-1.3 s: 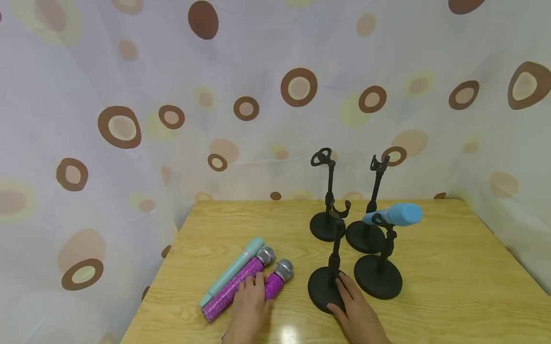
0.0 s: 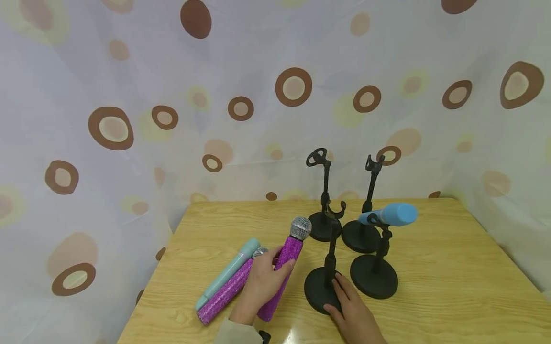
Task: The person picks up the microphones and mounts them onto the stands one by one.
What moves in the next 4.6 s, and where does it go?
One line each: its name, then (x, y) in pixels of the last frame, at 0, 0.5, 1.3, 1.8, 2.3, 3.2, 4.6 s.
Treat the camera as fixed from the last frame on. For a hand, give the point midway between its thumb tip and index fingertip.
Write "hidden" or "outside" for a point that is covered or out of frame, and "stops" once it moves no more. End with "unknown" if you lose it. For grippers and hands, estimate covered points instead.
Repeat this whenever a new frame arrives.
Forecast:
glittery purple microphone: (285, 264) (296, 238) (309, 201) (319, 187) (332, 185) (341, 191) (339, 189)
left hand: (296, 248) (305, 227) (316, 198) (325, 184) (337, 183) (340, 193) (338, 200)
right hand: (331, 287) (331, 287) (331, 287) (331, 287) (331, 287) (331, 287) (346, 229)

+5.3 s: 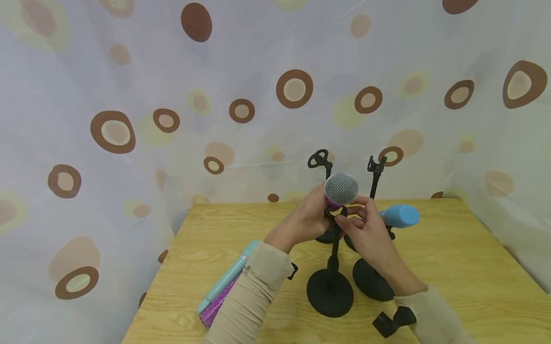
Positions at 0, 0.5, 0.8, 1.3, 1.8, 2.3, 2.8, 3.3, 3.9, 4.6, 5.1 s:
left hand: (341, 204) (342, 204) (345, 206) (345, 208) (343, 209) (340, 212) (345, 245) (351, 258) (349, 258) (350, 256) (349, 252)
right hand: (347, 206) (348, 210) (346, 210) (349, 215) (341, 243) (339, 255) (338, 260) (337, 277) (338, 284) stops

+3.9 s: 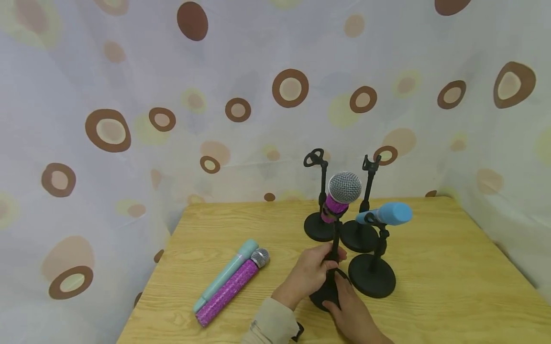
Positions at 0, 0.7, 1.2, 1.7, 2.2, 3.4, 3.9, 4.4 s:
glittery purple microphone: (338, 199) (338, 199) (337, 202) (339, 207) (339, 212) (337, 220) (335, 224) (335, 225)

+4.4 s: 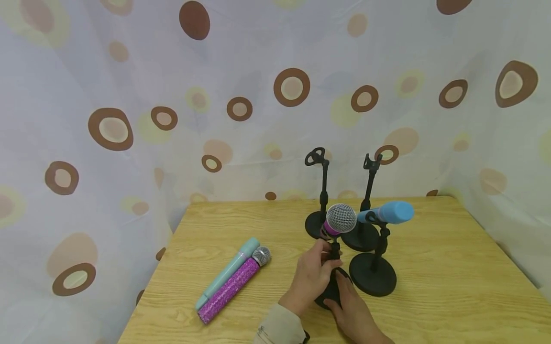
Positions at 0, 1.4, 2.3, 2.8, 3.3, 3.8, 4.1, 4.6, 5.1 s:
glittery purple microphone: (336, 224) (336, 224) (336, 224) (336, 224) (335, 222) (319, 212) (314, 207) (301, 198) (294, 190)
black microphone stand: (334, 263) (334, 263) (334, 261) (333, 261) (332, 260) (320, 250) (314, 244) (303, 233) (296, 225)
left hand: (343, 252) (346, 256) (330, 285) (331, 287) (330, 286) (319, 275) (314, 269) (305, 256) (298, 245)
right hand: (335, 281) (335, 281) (336, 289) (337, 291) (336, 290) (327, 276) (321, 271) (312, 259) (306, 250)

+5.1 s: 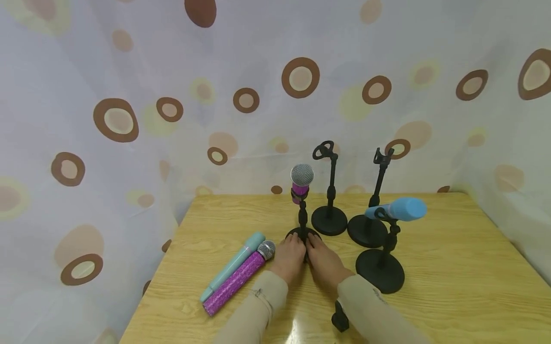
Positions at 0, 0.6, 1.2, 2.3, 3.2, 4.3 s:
glittery purple microphone: (300, 184) (292, 178) (286, 172) stops
black microphone stand: (302, 220) (296, 212) (290, 207) stops
black microphone stand: (331, 192) (331, 192) (331, 192) (331, 191) (331, 198) (331, 218)
left hand: (304, 240) (299, 235) (295, 231) (328, 226) (328, 232) (329, 246)
right hand: (312, 245) (307, 238) (318, 235) (338, 231) (337, 238) (335, 256)

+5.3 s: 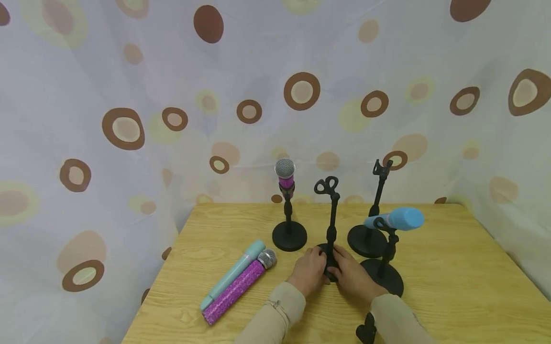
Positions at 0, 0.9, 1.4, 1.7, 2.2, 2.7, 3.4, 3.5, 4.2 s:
black microphone stand: (331, 234) (332, 248) (331, 256) (332, 262) stops
left hand: (330, 264) (330, 276) (330, 284) (330, 289) (327, 291) (290, 264) (262, 271) (262, 272) (268, 278)
right hand: (334, 254) (334, 272) (334, 282) (335, 290) stops

